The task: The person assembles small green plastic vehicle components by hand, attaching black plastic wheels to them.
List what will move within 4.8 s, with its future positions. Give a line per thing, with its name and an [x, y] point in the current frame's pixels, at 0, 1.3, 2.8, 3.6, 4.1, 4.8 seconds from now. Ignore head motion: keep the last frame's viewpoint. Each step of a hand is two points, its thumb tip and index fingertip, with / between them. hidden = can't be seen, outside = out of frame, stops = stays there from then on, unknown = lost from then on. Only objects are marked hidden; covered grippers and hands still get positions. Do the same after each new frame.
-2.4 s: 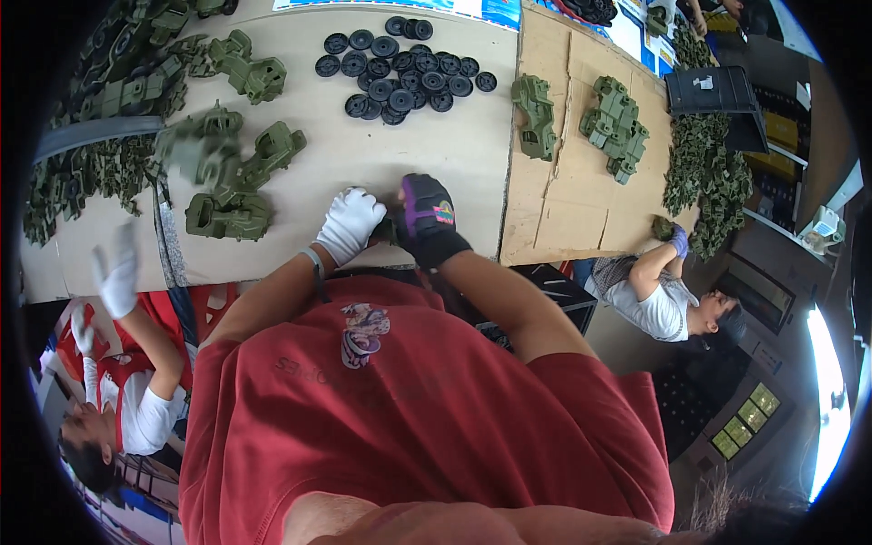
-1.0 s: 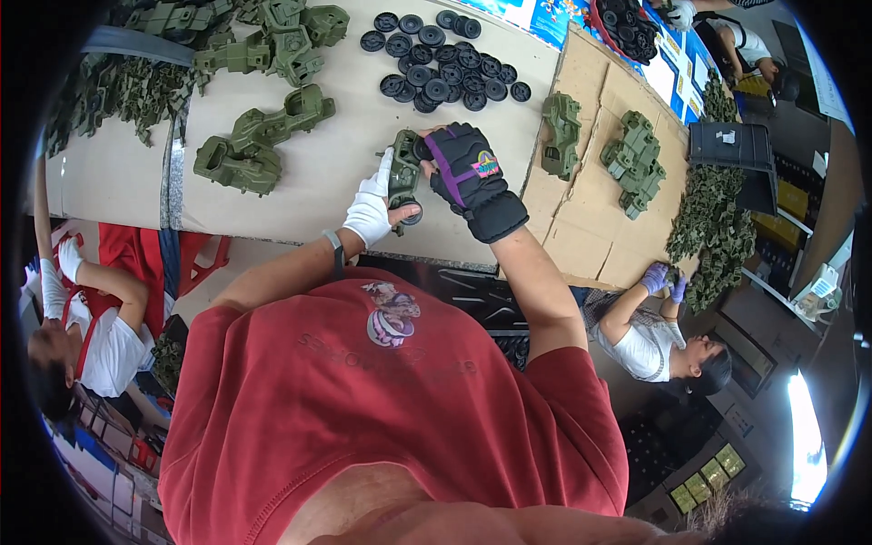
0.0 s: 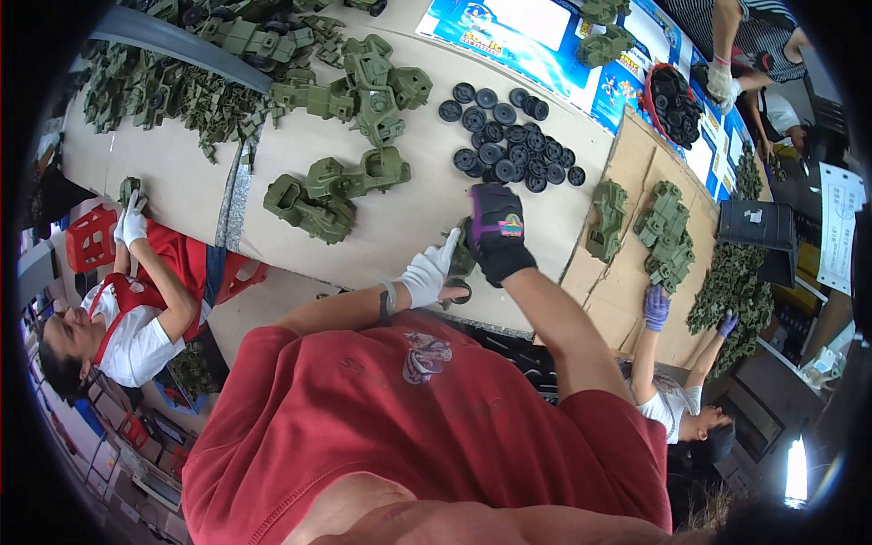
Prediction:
green plastic vehicle body: [376, 104] [360, 75] [471, 246] [480, 269] [477, 267] [457, 277]
black plastic wheel: hidden hidden [515, 267] [490, 287] [496, 288] hidden
left hand: [464, 294]/[452, 227] [369, 104]/[338, 83] [430, 251]/[461, 223] [449, 275]/[468, 254] [444, 278]/[469, 253] [439, 287]/[462, 259]
right hand: [479, 206]/[482, 191] [583, 234]/[596, 226] [507, 282]/[520, 263] [486, 301]/[497, 278] [505, 287]/[514, 267] [467, 254]/[476, 240]

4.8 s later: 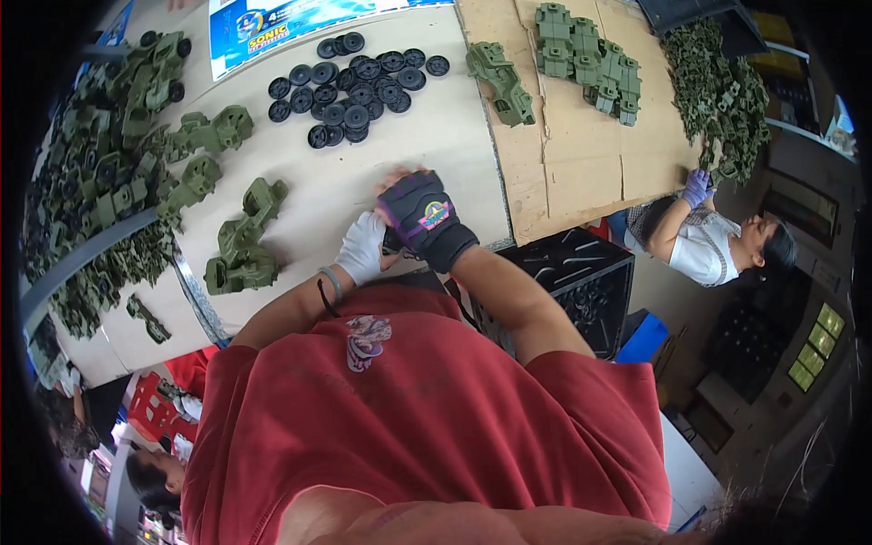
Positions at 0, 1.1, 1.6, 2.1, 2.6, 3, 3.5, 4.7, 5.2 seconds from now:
green plastic vehicle body: [392, 234] [350, 216] [379, 221] [377, 225] [379, 226] [380, 222] [368, 215] [368, 204] [366, 204]
black plastic wheel: hidden [434, 163] [408, 197] [397, 209] hidden hidden hidden hidden hidden
left hand: [393, 251]/[393, 214] [328, 228]/[329, 176] [359, 243]/[350, 216] [363, 240]/[355, 216] [363, 236]/[360, 224] [366, 241]/[359, 218] [352, 218]/[352, 208] [375, 234]/[354, 214] [374, 233]/[351, 215]
right hand: [384, 209]/[383, 192] [440, 156]/[439, 147] [419, 209]/[402, 188] [412, 217]/[392, 203] [375, 217]/[372, 202] [380, 204]/[371, 196] [392, 101]/[392, 85] [385, 184]/[386, 180] [379, 165]/[377, 145]

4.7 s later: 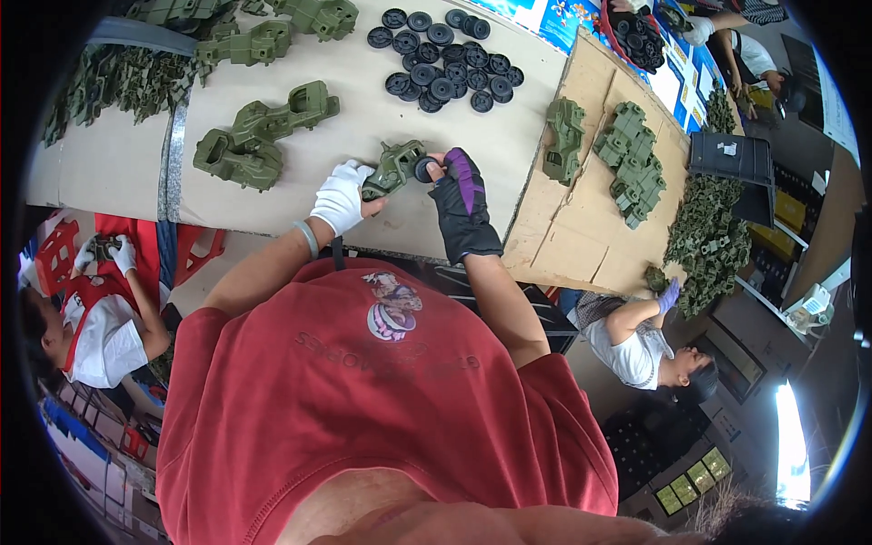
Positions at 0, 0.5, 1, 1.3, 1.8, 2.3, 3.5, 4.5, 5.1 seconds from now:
green plastic vehicle body: [391, 170] [389, 170] [372, 187] [378, 180] [405, 201] [415, 212] [408, 207] outside outside
black plastic wheel: [426, 169] [421, 166] [413, 166] [408, 166] [399, 167] hidden hidden hidden hidden
black plastic wheel: [481, 101] [481, 101] [481, 101] [481, 101] [482, 103] [469, 131] hidden hidden hidden
left hand: [382, 201]/[372, 172] [380, 200]/[368, 171] [378, 207]/[368, 179] [376, 207]/[368, 180] [412, 226]/[400, 217] [381, 194]/[426, 168] [386, 217]/[393, 188] [320, 10]/[319, 2] outside
right hand: [430, 164]/[430, 160] [441, 145]/[450, 127] [379, 150]/[384, 140] [402, 122]/[410, 120] [466, 128]/[474, 105] [468, 141]/[473, 136] [433, 189]/[425, 171] [539, 147]/[535, 141] [548, 189]/[570, 181]

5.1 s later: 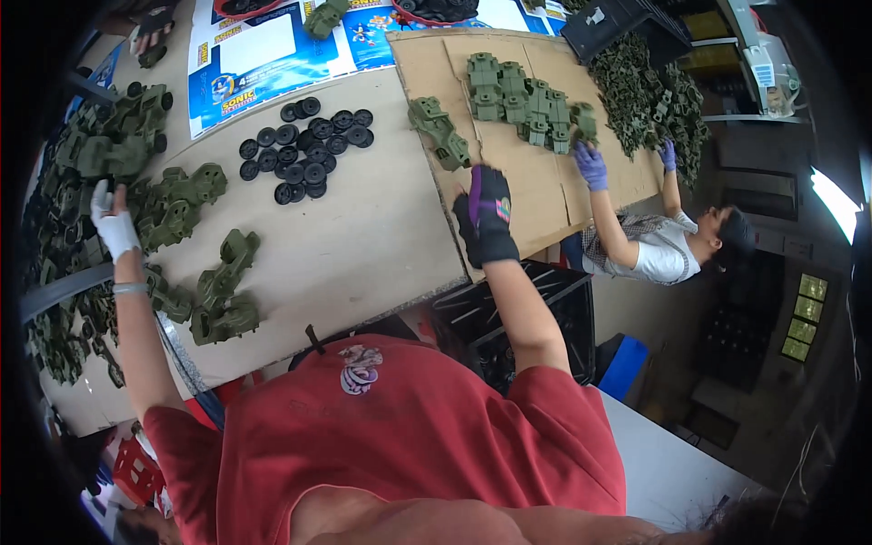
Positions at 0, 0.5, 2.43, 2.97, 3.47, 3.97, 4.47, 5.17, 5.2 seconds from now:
green plastic vehicle body: [439, 132] [437, 159] [370, 262] [371, 263] [368, 265] [368, 266] [367, 280] [341, 267] [342, 266]
black plastic wheel: hidden hidden [401, 256] [396, 255] [388, 254] [388, 253] [358, 250] [316, 246] [315, 246]
left hand: [119, 186]/[105, 180] [247, 201]/[235, 177] [370, 293]/[352, 259] [376, 294]/[351, 268] [376, 295]/[352, 273] [378, 297]/[352, 280] [385, 296]/[362, 272] [357, 274]/[343, 275] [360, 274]/[345, 276]
right hand: [459, 186]/[472, 166] [437, 190]/[449, 179] [402, 270]/[400, 243] [397, 269]/[400, 240] [392, 266]/[385, 239] [381, 226]/[376, 206] [353, 234]/[359, 225] [365, 157]/[373, 144] [366, 156]/[375, 144]

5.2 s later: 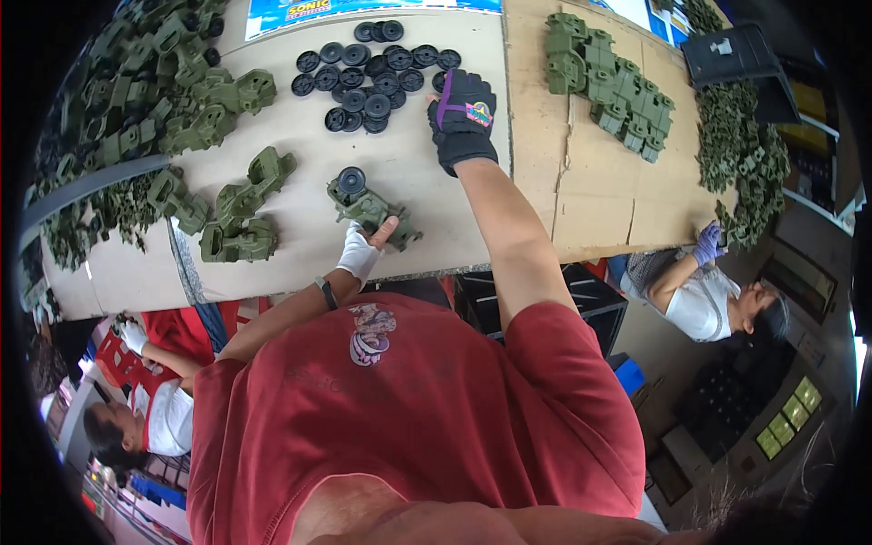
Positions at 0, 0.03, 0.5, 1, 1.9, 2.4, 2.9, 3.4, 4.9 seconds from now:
green plastic vehicle body: [373, 211] [375, 211] [384, 219] [396, 227] [399, 229] [392, 230] [390, 230] [394, 214] [371, 223]
black plastic wheel: [443, 82] [439, 83] [446, 157] [411, 222] [411, 223] hidden hidden hidden hidden
left hand: [390, 221]/[374, 217] [392, 222]/[376, 219] [359, 220]/[373, 174] [372, 238]/[369, 212] [376, 233]/[372, 216] [384, 229]/[377, 225] [381, 226]/[376, 221] [381, 229]/[370, 204] [384, 234]/[367, 196]
right hand: [431, 96]/[445, 84] [432, 95]/[446, 84] [455, 153]/[459, 142] [424, 232]/[405, 203] [405, 199]/[405, 184] [388, 211]/[398, 196] [386, 212]/[390, 190] [376, 119]/[379, 89] [358, 196]/[347, 184]

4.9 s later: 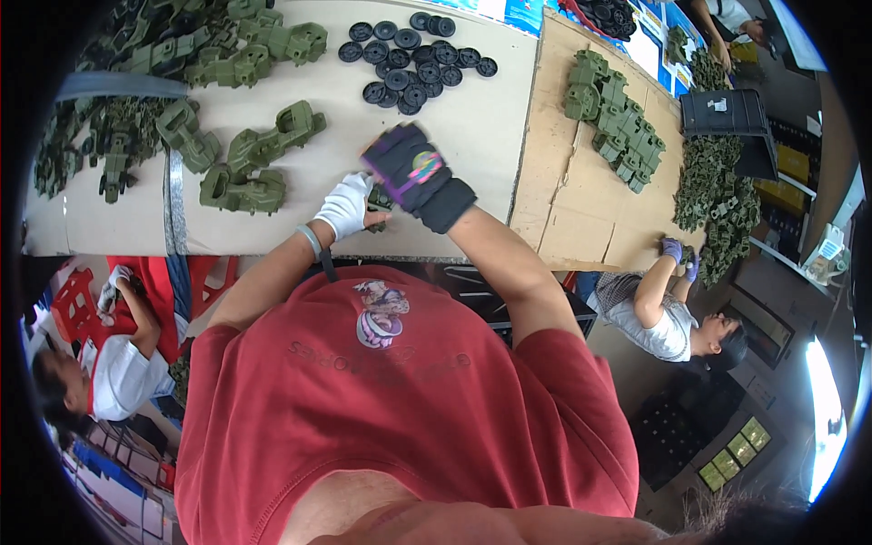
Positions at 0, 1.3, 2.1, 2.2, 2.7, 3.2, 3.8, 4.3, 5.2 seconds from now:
green plastic vehicle body: [377, 202] [398, 199] [413, 213] [414, 214] [410, 213] [416, 214] [283, 36] hidden hidden
black plastic wheel: [486, 67] [487, 70] [454, 193] [448, 208] [444, 212] hidden hidden hidden hidden
left hand: [388, 215]/[379, 176] [391, 235]/[375, 223] [388, 219]/[395, 185] [388, 219]/[397, 186] [387, 218]/[396, 186] [399, 220]/[401, 200] [280, 76]/[263, 62] [186, 48]/[190, 25] [449, 173]/[451, 128]
right hand: [384, 169]/[376, 155] [476, 79]/[487, 66] [455, 208]/[450, 182] [449, 221]/[440, 194] [443, 226]/[437, 194] [425, 192]/[436, 185] [508, 129]/[508, 122] [539, 172]/[557, 158] [561, 155]/[577, 138]

